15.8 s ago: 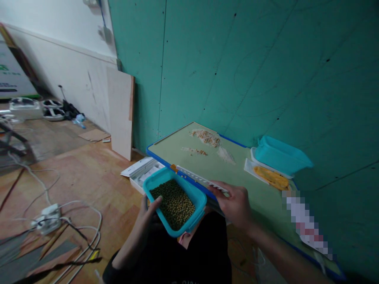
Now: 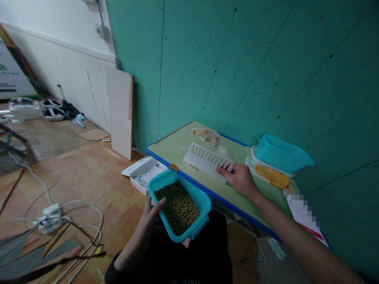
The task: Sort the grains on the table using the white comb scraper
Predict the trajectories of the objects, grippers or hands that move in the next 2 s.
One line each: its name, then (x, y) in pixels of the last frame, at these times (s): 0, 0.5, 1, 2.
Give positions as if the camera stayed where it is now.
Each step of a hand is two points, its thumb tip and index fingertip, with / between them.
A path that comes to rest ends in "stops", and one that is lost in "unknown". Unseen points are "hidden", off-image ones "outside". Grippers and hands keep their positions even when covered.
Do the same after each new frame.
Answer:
white comb scraper: (208, 162) (202, 162) (207, 168) (206, 173)
right hand: (215, 167)/(216, 172) (209, 168)/(212, 174) (215, 174)/(215, 178) (215, 180)/(214, 184)

